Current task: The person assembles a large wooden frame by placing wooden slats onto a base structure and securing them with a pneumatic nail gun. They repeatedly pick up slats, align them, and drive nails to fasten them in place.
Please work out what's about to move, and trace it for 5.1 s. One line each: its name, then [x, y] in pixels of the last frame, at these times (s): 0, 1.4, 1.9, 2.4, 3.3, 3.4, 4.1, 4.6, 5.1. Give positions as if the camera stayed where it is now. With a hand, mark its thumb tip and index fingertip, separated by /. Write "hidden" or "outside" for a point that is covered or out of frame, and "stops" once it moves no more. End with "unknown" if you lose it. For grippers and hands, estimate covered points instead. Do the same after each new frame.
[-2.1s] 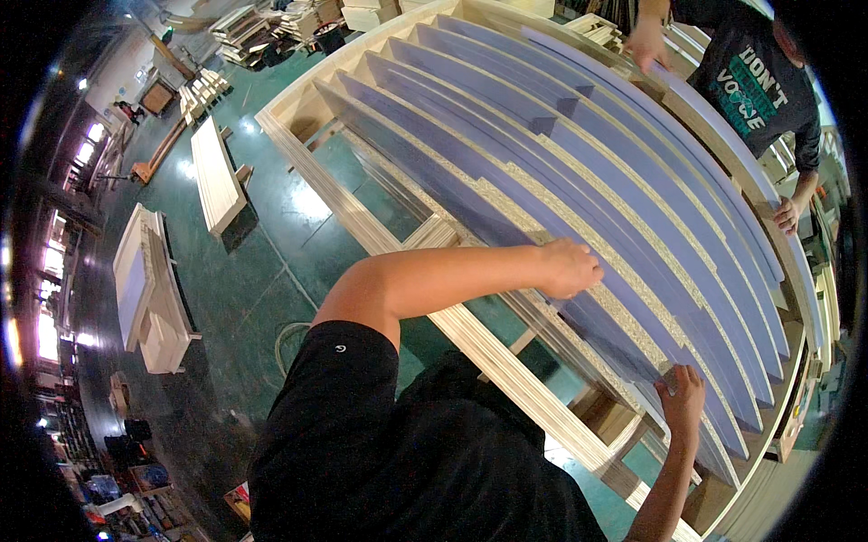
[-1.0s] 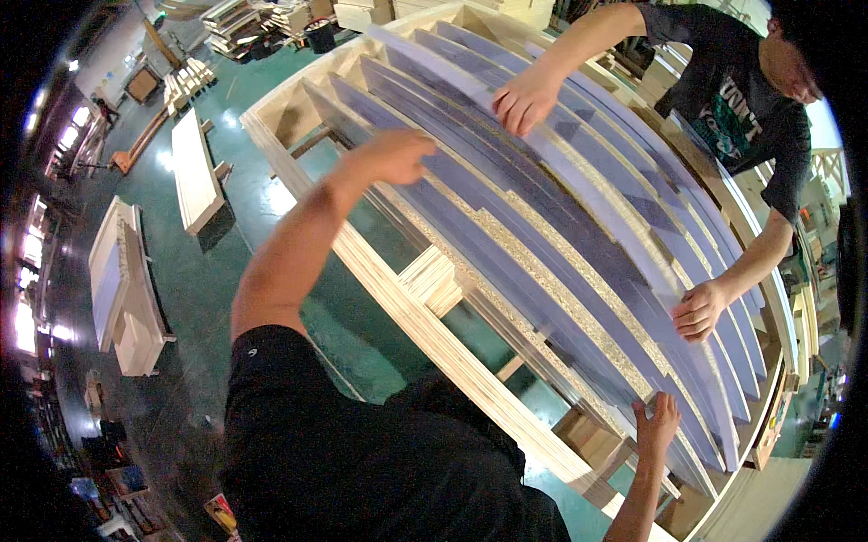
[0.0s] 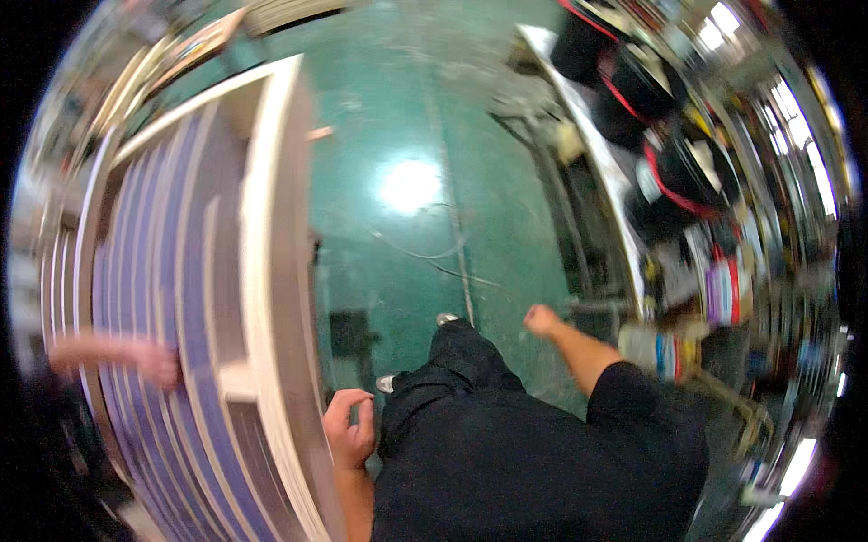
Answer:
yellow pneumatic nail gun: [652, 285] [492, 303] [210, 438] [212, 426] [212, 441] [214, 437] [210, 420] [206, 406] [226, 433]
purple-faced chipboard slat: [217, 305] [217, 305] [264, 318] [293, 354] [272, 371] [271, 371] [264, 385] [256, 394] [258, 432]
left hand: [365, 401]/[364, 398] [332, 421]/[323, 413] [312, 424]/[238, 405] [302, 424]/[240, 416] [310, 428]/[239, 419] [310, 428]/[239, 418] [304, 423]/[238, 418] [308, 427]/[239, 417] [323, 541]/outside
right hand: [527, 319]/[529, 317] [514, 300]/[502, 285] [240, 376]/[209, 384] [224, 378]/[224, 392] [220, 393]/[220, 407] [218, 389]/[219, 403] [222, 369]/[221, 385] [221, 356]/[216, 371] [241, 398]/[219, 396]

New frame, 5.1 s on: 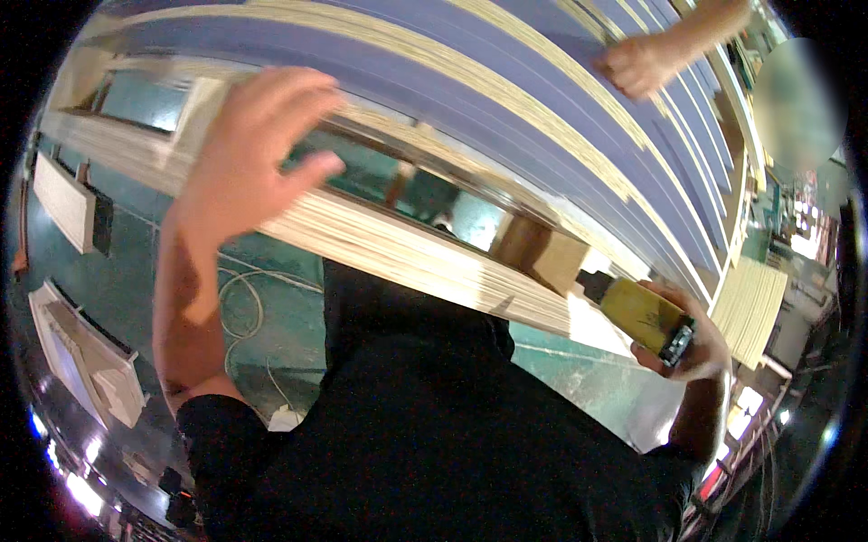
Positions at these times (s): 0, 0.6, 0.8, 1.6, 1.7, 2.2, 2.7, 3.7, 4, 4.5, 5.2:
yellow pneumatic nail gun: [642, 316] [284, 69] [289, 56] [293, 59] [301, 58] [334, 70] [389, 190] [113, 193] [182, 209] [157, 230] [141, 237]
purple-faced chipboard slat: [549, 217] [432, 162] [428, 152] [356, 135] [350, 135] [309, 130] [226, 95] [131, 66] stops
left hand: [311, 168]/[334, 96] [223, 123]/[229, 67] [227, 126]/[234, 77] [227, 121]/[229, 74] [228, 122]/[232, 74] [223, 117]/[231, 77] [224, 126]/[238, 82] unknown
right hand: [639, 362]/[644, 294] [263, 138]/[297, 82] [274, 108]/[300, 75] [280, 107]/[302, 84] [289, 108]/[308, 84] [325, 126]/[336, 82] [361, 277]/[381, 210] [101, 228]/[117, 212] [173, 232]/[179, 235] [146, 239]/[152, 246] [133, 246]/[136, 252]

